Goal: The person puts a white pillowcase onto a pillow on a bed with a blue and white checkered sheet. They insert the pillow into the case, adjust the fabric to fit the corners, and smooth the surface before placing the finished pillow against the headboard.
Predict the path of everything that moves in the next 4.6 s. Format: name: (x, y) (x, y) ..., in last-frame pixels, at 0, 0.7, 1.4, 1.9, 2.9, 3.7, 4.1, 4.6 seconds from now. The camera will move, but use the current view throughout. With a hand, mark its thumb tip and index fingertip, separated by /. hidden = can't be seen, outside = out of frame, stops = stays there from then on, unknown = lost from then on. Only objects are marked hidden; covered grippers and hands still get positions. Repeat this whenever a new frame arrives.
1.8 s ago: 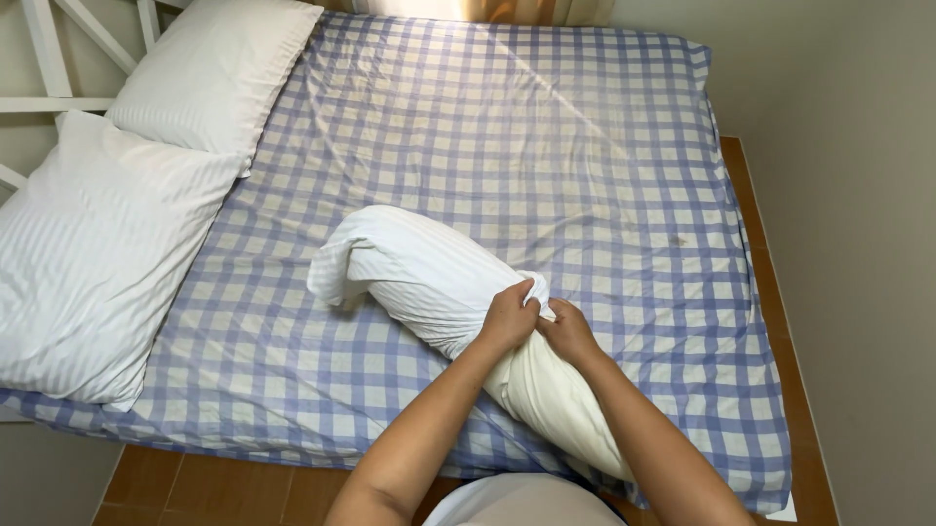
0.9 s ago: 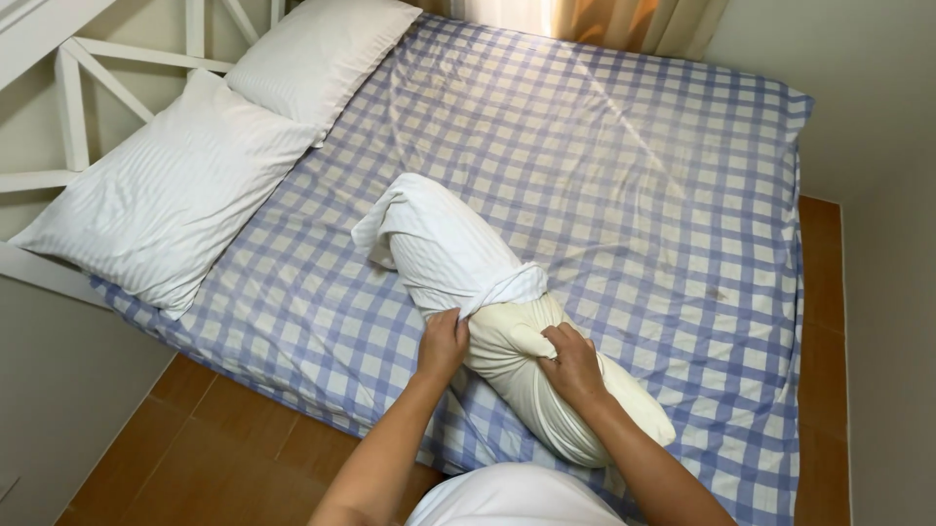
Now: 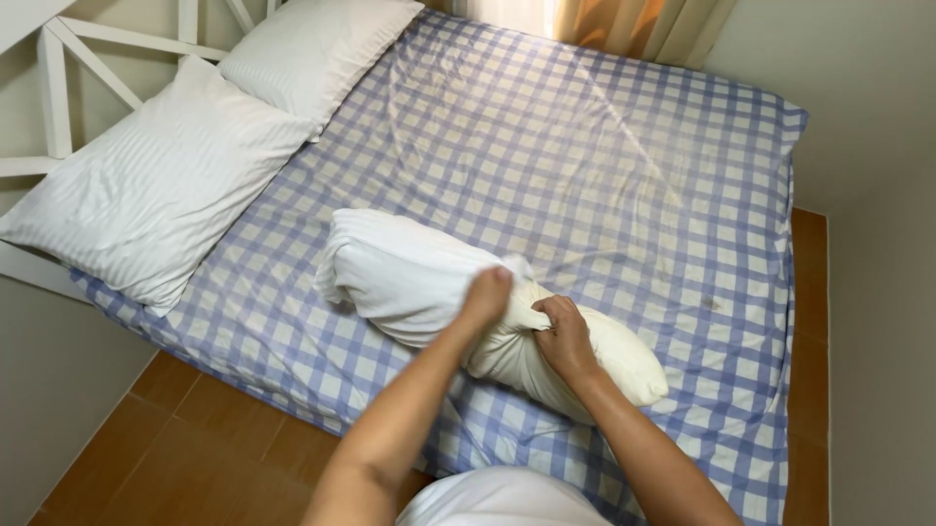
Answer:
white striped pillowcase: (412, 278) (497, 259) (508, 272) (507, 272) (486, 237) (439, 265) (438, 279) (457, 266)
cream pillow: (556, 351) (630, 349) (645, 344) (647, 310) (619, 310) (520, 409) (517, 421) (520, 397)
left hand: (507, 270)/(508, 283) (553, 348)/(547, 330) (582, 334)/(586, 332) (573, 368)/(562, 366) (526, 314)/(521, 302) (541, 322)/(545, 329) (528, 341)/(527, 343) (504, 346)/(508, 337)
right hand: (540, 326)/(535, 309) (603, 296)/(607, 271) (621, 286)/(634, 268) (593, 374)/(603, 337) (621, 295)/(618, 278) (522, 354)/(521, 343) (512, 386)/(512, 376) (579, 381)/(582, 397)

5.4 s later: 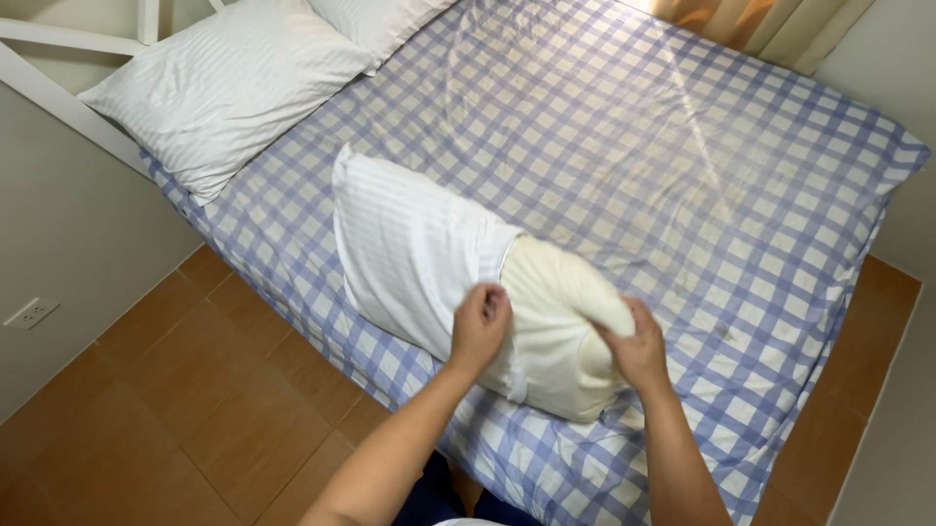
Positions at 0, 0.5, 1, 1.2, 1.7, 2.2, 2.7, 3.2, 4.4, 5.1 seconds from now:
white striped pillowcase: (424, 263) (410, 276) (424, 299) (423, 309) (396, 298) (410, 294) (418, 277) (433, 271) (458, 261) (449, 229)
cream pillow: (563, 324) (556, 361) (563, 381) (565, 382) (545, 375) (542, 387) (541, 355) (556, 375) (560, 367) (559, 314)
left hand: (506, 299)/(502, 293) (508, 281)/(495, 278) (565, 309)/(562, 316) (580, 315)/(571, 319) (533, 290)/(526, 283) (555, 310)/(566, 286) (517, 336)/(500, 304) (567, 303)/(569, 307) (534, 354)/(522, 330) (502, 328)/(504, 297)
right hand: (593, 322)/(607, 300) (586, 396)/(600, 367) (582, 377)/(593, 350) (582, 367)/(591, 339) (547, 375)/(567, 333) (544, 319)/(538, 304) (558, 283)/(565, 277) (561, 303)/(555, 284) (593, 300)/(596, 284) (534, 341)/(576, 340)

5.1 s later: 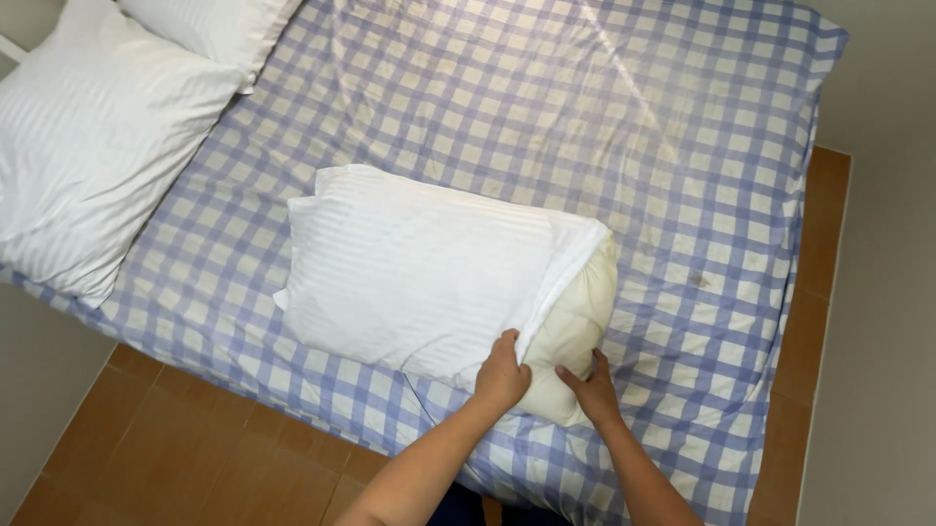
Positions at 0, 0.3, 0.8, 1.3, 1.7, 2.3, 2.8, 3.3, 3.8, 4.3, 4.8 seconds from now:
white striped pillowcase: (434, 273) (421, 266) (402, 267) (381, 269) (363, 281) (405, 282) (410, 269) (441, 240) (489, 238) (517, 238) (553, 240)
cream pillow: (570, 329) (550, 313) (559, 266) (530, 244) (514, 266) (576, 298) (589, 272) (556, 340) (530, 396) (562, 370) (568, 379)
left hand: (521, 366)/(514, 332) (488, 333)/(481, 319) (498, 319)/(497, 293) (478, 331)/(480, 319) (437, 315)/(441, 297) (497, 359)/(511, 346) (419, 294)/(412, 255) (463, 242)/(466, 229) (530, 240)/(545, 231) (521, 349)/(520, 336) (577, 354)/(573, 360)
right hand: (555, 367)/(593, 348) (542, 338)/(569, 321) (542, 286)/(566, 266) (496, 286)/(506, 251) (484, 324)/(475, 295) (514, 269)/(479, 268) (531, 287)/(531, 259) (619, 293)/(622, 281) (645, 333)/(640, 323) (673, 329)/(653, 325) (605, 366)/(601, 362)

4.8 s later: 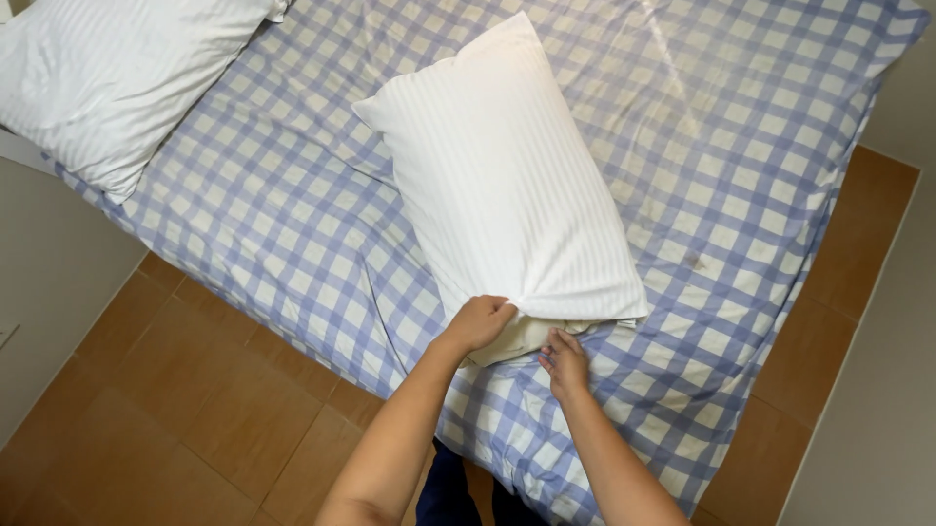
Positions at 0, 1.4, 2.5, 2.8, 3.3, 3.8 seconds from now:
white striped pillowcase: (505, 187) (504, 210) (500, 191) (461, 198) (405, 184) (424, 161)
cream pillow: (515, 339) hidden (524, 316) (486, 324) (392, 297) (415, 275)
left hand: (509, 305)/(508, 313) (585, 346)/(578, 329) (575, 275)/(574, 257) (544, 292)/(540, 279) (449, 242)/(460, 234) (460, 199)/(477, 165)
right hand: (552, 331)/(552, 328) (595, 346)/(602, 331) (580, 279)/(583, 274) (530, 264)/(526, 241) (517, 200)/(485, 177) (524, 226)/(510, 230)

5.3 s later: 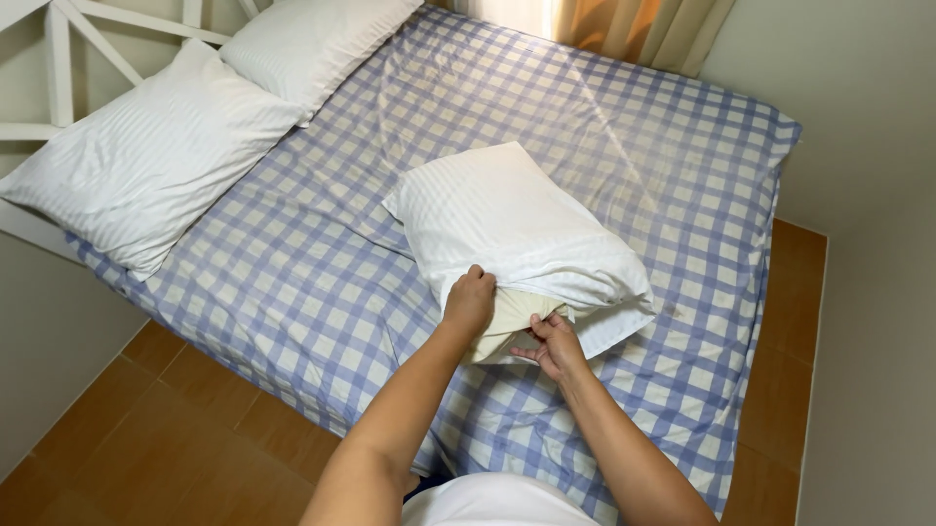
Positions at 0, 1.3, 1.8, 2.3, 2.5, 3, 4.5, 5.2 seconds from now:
white striped pillowcase: (512, 241) (496, 231) (505, 237) (520, 255) (531, 263) (513, 273) (499, 262) (515, 263)
cream pillow: (512, 319) (483, 289) (482, 309) hidden hidden hidden hidden hidden
left hand: (487, 290)/(487, 289) (496, 235)/(501, 237) (519, 271)/(505, 254) (533, 225)/(535, 231) (528, 248)/(528, 250) (498, 341)/(492, 340) (484, 428)/(483, 415) (506, 438)/(503, 434)
right hand: (534, 314)/(529, 309) (537, 278)/(540, 262) (542, 289)/(539, 261) (526, 354)/(517, 349) (563, 363)/(567, 358) (576, 293)/(546, 313) (620, 361)/(602, 372) (622, 362)/(619, 369)

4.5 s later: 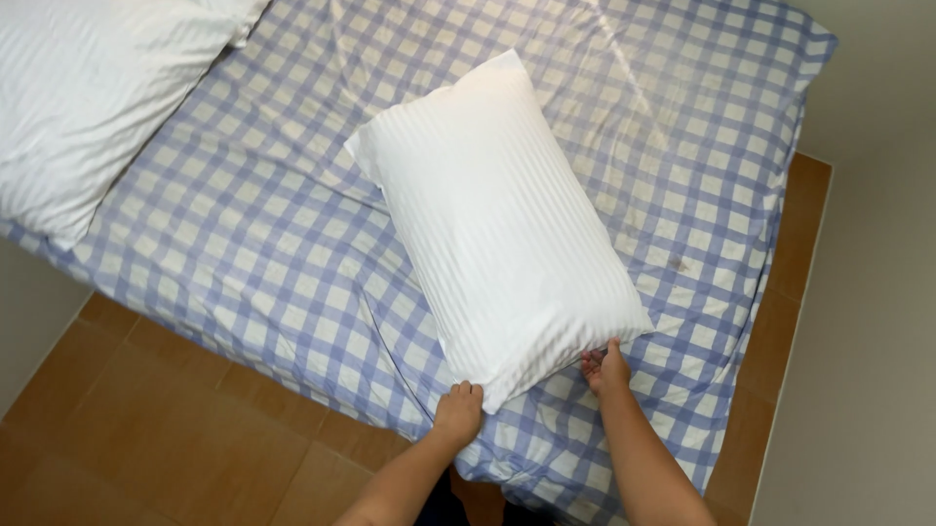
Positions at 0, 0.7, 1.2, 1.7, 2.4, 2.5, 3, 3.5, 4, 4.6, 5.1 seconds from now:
white striped pillowcase: (494, 231) (513, 234) (511, 244) (507, 257) (492, 209) (493, 206) (500, 217) (498, 225) (462, 243) (452, 291) (449, 289)
left hand: (476, 412)/(475, 398) (498, 421)/(496, 416) (525, 407)/(505, 397) (492, 322)/(494, 295) (500, 219)/(481, 193) (501, 215)/(483, 175) (493, 215)/(494, 209) (485, 209)/(480, 211) (455, 234)/(446, 236) (428, 311)/(419, 303) (414, 326)/(390, 293)
right hand: (618, 339)/(599, 349) (621, 341)/(617, 348) (602, 348)/(601, 348) (512, 318)/(535, 290) (497, 260)/(491, 280) (499, 248)/(483, 271) (512, 230)/(482, 255) (513, 233)/(495, 246) (502, 238)/(497, 257) (492, 256)/(488, 276) (478, 288)/(480, 309)

